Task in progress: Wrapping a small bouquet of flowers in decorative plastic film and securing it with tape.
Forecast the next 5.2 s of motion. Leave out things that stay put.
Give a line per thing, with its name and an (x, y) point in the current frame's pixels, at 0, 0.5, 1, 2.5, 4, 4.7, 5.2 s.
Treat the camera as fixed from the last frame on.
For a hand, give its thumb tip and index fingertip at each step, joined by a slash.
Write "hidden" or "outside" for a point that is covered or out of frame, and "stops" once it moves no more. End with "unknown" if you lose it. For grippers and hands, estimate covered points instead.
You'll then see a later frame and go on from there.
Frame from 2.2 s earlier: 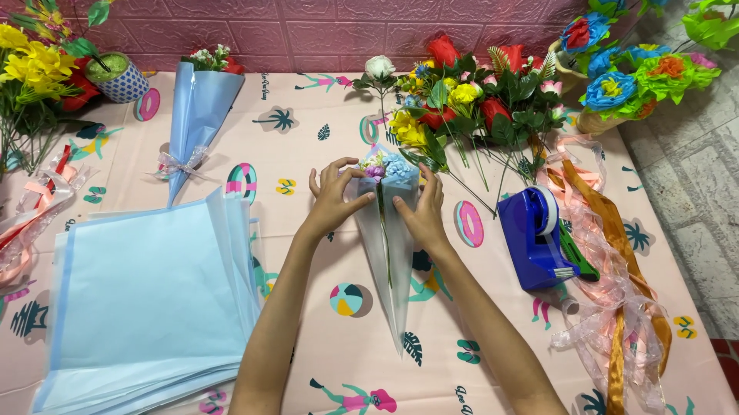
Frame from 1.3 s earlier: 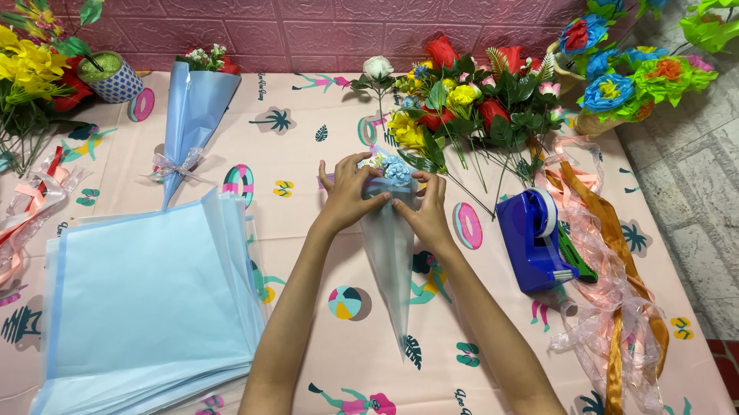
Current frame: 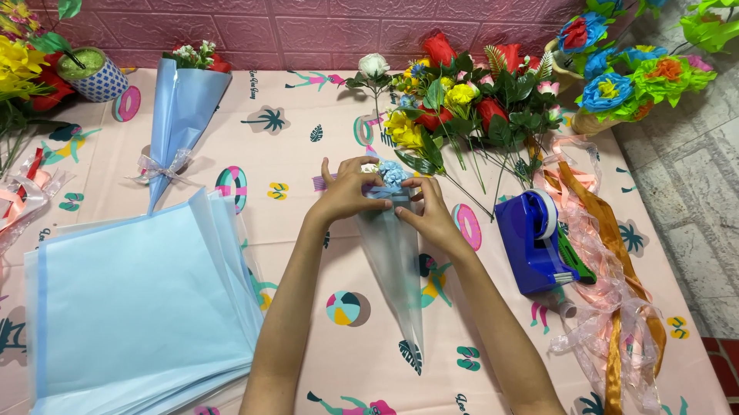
left hand: (393, 206)/(385, 192) (390, 204)/(384, 191) (389, 206)/(384, 192) (385, 189)/(383, 190) (389, 195)/(381, 192) stops
right hand: (396, 211)/(402, 185) (399, 198)/(395, 193) (390, 194)/(392, 191) (391, 241)/(390, 240) (394, 196)/(396, 195) stops

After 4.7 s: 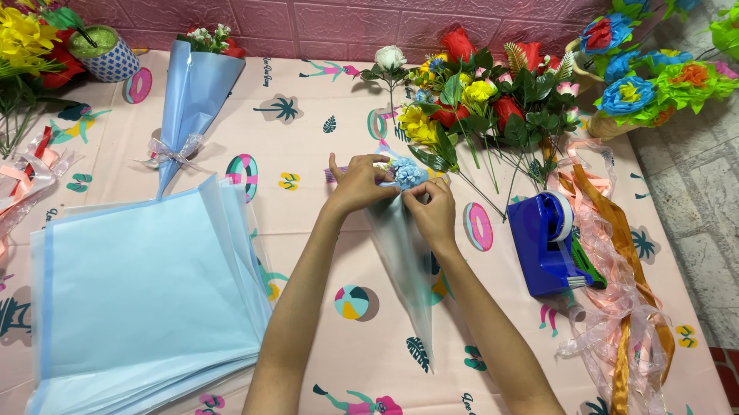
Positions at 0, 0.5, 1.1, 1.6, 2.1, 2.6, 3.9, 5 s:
left hand: (400, 190)/(393, 187) (399, 192)/(394, 187) (399, 192)/(395, 188) (397, 192)/(394, 185) (396, 191)/(393, 184) (393, 193)/(388, 187) (398, 191)/(393, 189) (383, 190)/(380, 171)
right hand: (405, 196)/(409, 197) (404, 196)/(408, 193) (405, 206)/(407, 198) (406, 207)/(407, 209) (423, 211)/(408, 205) (384, 221)/(395, 203) (409, 241)/(417, 208) (415, 240)/(424, 203)

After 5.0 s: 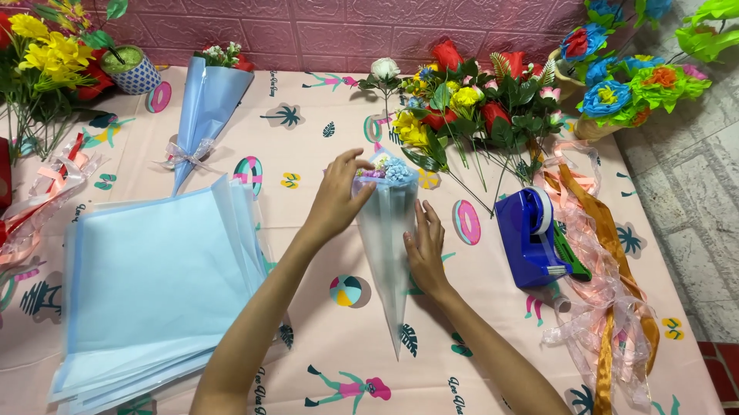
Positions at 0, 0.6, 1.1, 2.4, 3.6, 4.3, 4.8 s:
small bouquet in translucent film cone: (387, 231) (385, 227) (385, 224) (383, 220) (382, 220) (380, 218) (378, 215)
left hand: (375, 185)/(372, 167) (401, 287)/(386, 240) (395, 301)/(388, 242) (384, 284)/(383, 243) (372, 253)/(371, 268) (376, 310)/(371, 254) (385, 317)/(372, 250)
right hand: (407, 233)/(415, 199) (397, 262)/(401, 225) (394, 298)/(403, 246) (391, 285)/(397, 285) (385, 299)/(392, 306) (400, 280)/(382, 283) (395, 282)/(377, 272)

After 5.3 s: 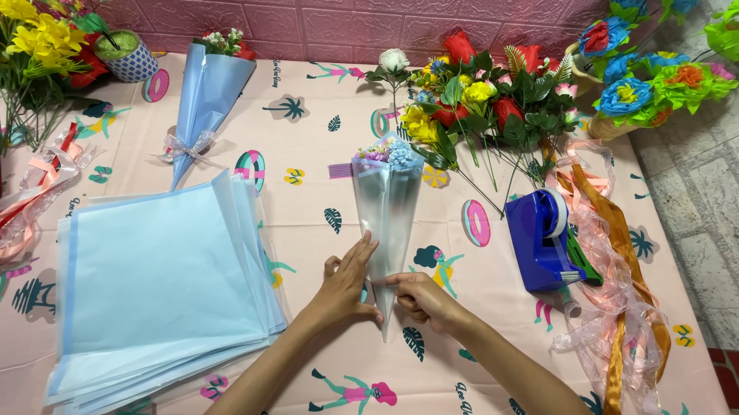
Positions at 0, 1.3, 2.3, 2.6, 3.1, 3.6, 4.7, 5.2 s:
sheer pale pink ribbon: hidden hidden hidden hidden hidden hidden (628, 294) (544, 302)
left hand: (388, 328)/(377, 244) (404, 304)/(389, 246) (396, 296)/(397, 257) (391, 294)/(406, 277) (390, 295)/(404, 278) (390, 296)/(405, 277) (376, 290)/(394, 267) (428, 274)/(436, 238)
right hand: (398, 294)/(377, 286) (406, 275)/(403, 246) (463, 235)/(451, 224) (624, 231)/(617, 230) (590, 245)/(591, 243) (575, 233)/(584, 234) (668, 220)/(662, 224) (437, 246)/(435, 233)

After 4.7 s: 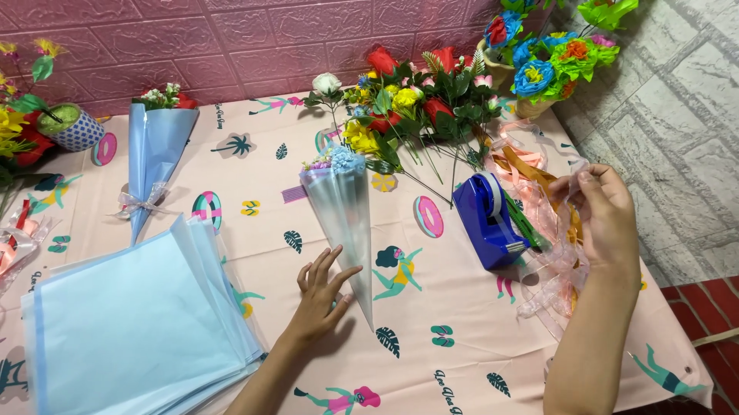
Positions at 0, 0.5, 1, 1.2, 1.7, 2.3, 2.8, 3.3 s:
sheer pale pink ribbon: (566, 248) (481, 268) (362, 257) (354, 273) (323, 247) (359, 237) (371, 258) (370, 249)
left hand: (348, 295)/(361, 270) (374, 265)/(381, 232) (259, 219)/(278, 218) (241, 215)/(260, 213) (184, 209)/(202, 207) (263, 253)/(254, 257) (379, 273)/(383, 254) (348, 261)/(347, 257)
right hand: (582, 174)/(578, 179) (379, 238)/(376, 227) (364, 260)/(359, 252) (369, 280)/(364, 282) (401, 272)/(391, 269) (431, 209)/(426, 213) (410, 228)/(401, 227) (448, 224)/(453, 212)

